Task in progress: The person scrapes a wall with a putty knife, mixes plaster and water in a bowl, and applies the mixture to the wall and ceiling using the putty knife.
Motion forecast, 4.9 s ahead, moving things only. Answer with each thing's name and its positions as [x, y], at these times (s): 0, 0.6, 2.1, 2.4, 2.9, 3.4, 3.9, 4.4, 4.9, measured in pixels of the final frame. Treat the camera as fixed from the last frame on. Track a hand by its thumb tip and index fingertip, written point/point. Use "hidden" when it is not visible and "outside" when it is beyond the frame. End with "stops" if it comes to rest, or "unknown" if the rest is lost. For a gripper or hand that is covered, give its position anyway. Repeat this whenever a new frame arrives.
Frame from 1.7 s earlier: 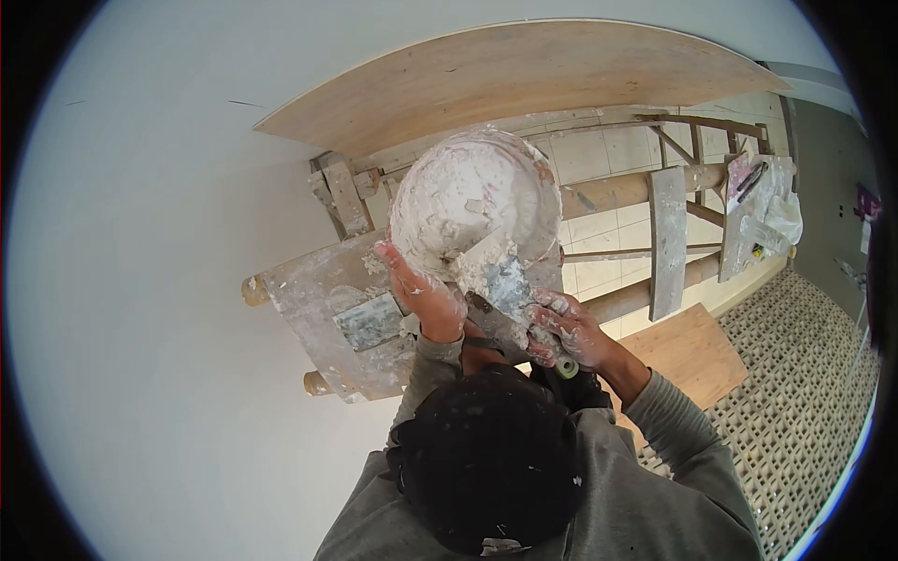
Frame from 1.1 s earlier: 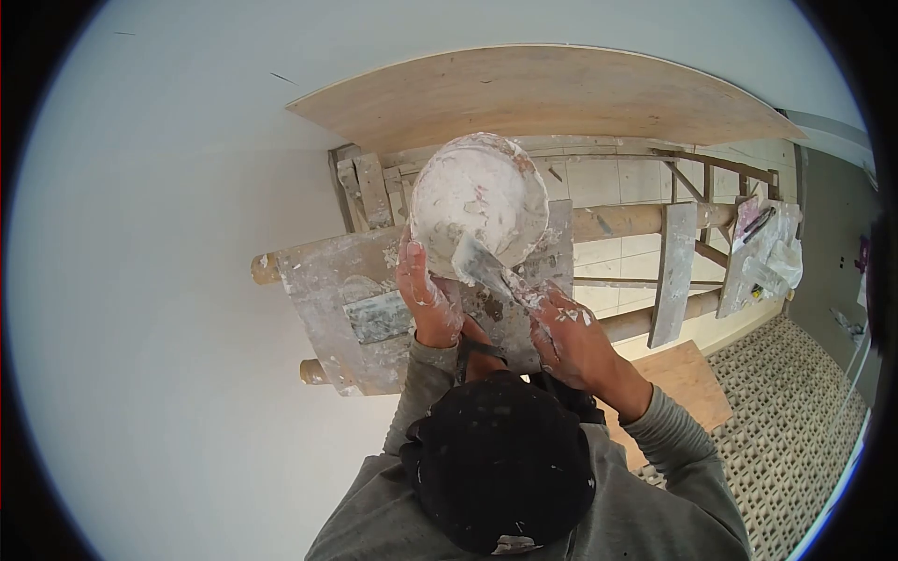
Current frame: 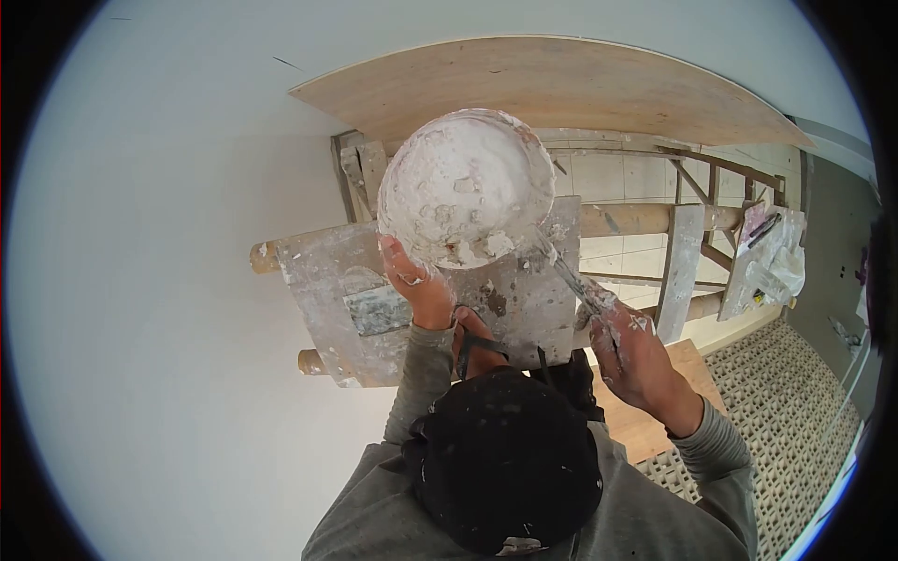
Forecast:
round plaster bowl: [467, 189] [488, 195] [495, 194] [507, 197] [484, 187] [505, 206] [388, 267] [347, 295] [348, 295]
putty knife with green handle: [572, 280] [523, 285] [553, 276] [538, 287] [570, 286] [539, 303] [537, 247] [236, 172] [218, 69]
left hand: [403, 250]/[387, 227] [448, 251]/[406, 227] [405, 253]/[410, 217] [438, 253]/[417, 219] [384, 254]/[403, 211] [418, 260]/[420, 221] [332, 323]/[343, 295] [290, 324]/[301, 313] [297, 316]/[298, 302]
right hand: [592, 343]/[586, 303] [566, 324]/[544, 289] [582, 328]/[575, 302] [560, 323]/[551, 307] [586, 346]/[577, 305] [568, 316]/[553, 304] [573, 263]/[551, 247] [250, 158]/[250, 171] [215, 28]/[230, 30]

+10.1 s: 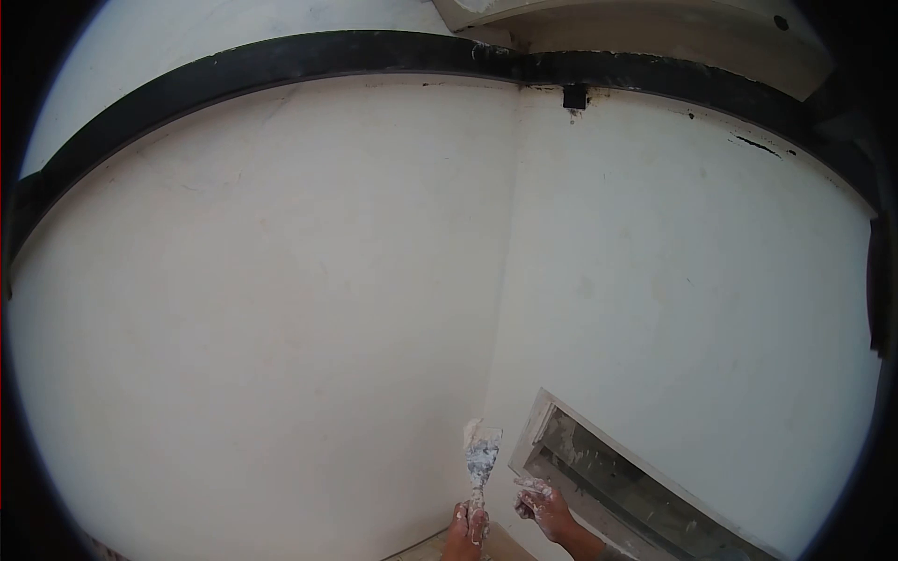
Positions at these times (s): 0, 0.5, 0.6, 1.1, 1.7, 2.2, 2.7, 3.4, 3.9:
putty knife with green handle: [480, 470] [477, 472] [474, 474] [477, 475] [478, 475] [488, 482] [487, 481] [484, 486] [481, 489]
left hand: [478, 525]/[467, 500] [474, 532]/[454, 503] [475, 537]/[452, 504] [466, 536]/[452, 505] [464, 518]/[466, 516] [455, 517]/[462, 507] [454, 517]/[458, 505] [454, 518]/[457, 506] [460, 536]/[459, 517]
right hand: [521, 495]/[516, 487] [532, 504]/[529, 498] [530, 505]/[526, 500] [525, 524]/[523, 505] [539, 511]/[544, 497] [502, 477]/[524, 460] [512, 463]/[525, 444] [517, 470]/[530, 459] [518, 462]/[523, 456]

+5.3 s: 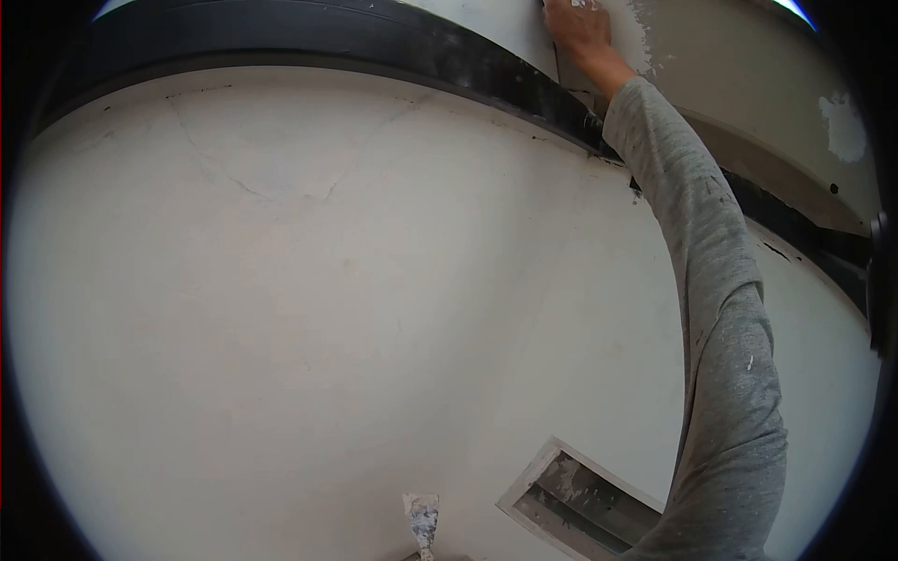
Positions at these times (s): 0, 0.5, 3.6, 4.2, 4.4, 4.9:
right hand: outside [556, 15]/outside [565, 17]/outside [559, 11]/outside [565, 37]/[554, 12] [588, 119]/[591, 117]

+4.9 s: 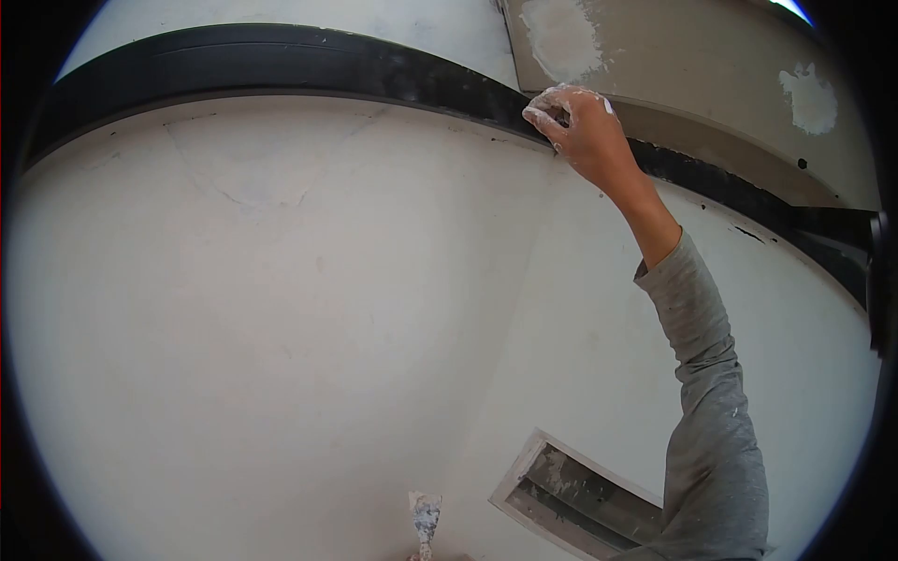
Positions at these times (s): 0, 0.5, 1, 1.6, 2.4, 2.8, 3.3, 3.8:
putty knife with green handle: [425, 529] [425, 531] [415, 534] [439, 536] [449, 546] [442, 536] [447, 535] [451, 538]
left hand: outside/[426, 555] outside/[420, 560] outside/[413, 557] outside outside outside outside/[442, 560] outside/[433, 555]
right hand: [536, 120]/[541, 117] [523, 506]/[521, 499] outside outside/[487, 557] [469, 517]/[474, 503] [467, 510]/[467, 496] stops

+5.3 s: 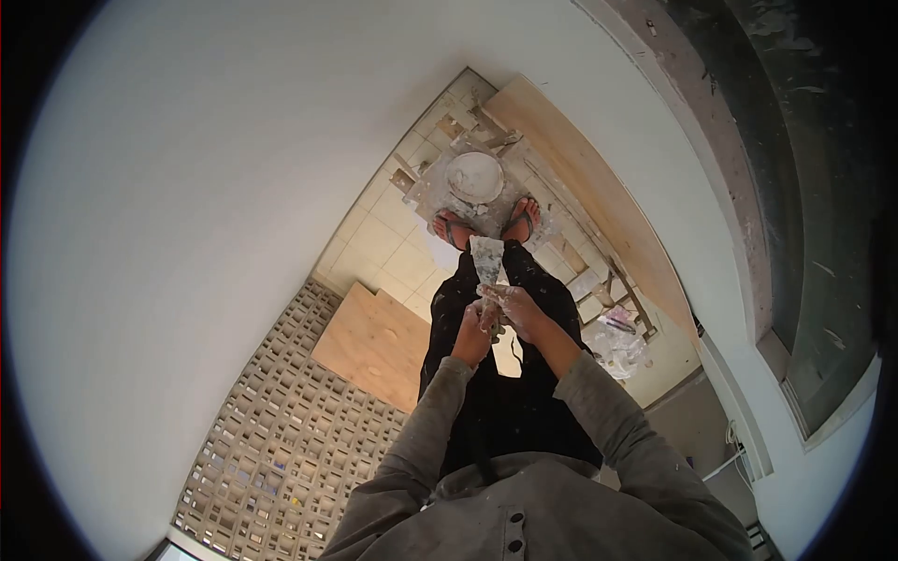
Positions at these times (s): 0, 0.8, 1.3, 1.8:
putty knife with green handle: [488, 275] [486, 230] [461, 215] [434, 212]
left hand: [491, 302]/[492, 307] [486, 243]/[483, 246] [462, 223]/[456, 232] [439, 221]/[432, 229]
right hand: [489, 286]/[483, 292] [534, 256]/[535, 256] [533, 349]/[535, 348] [530, 268]/[532, 263]

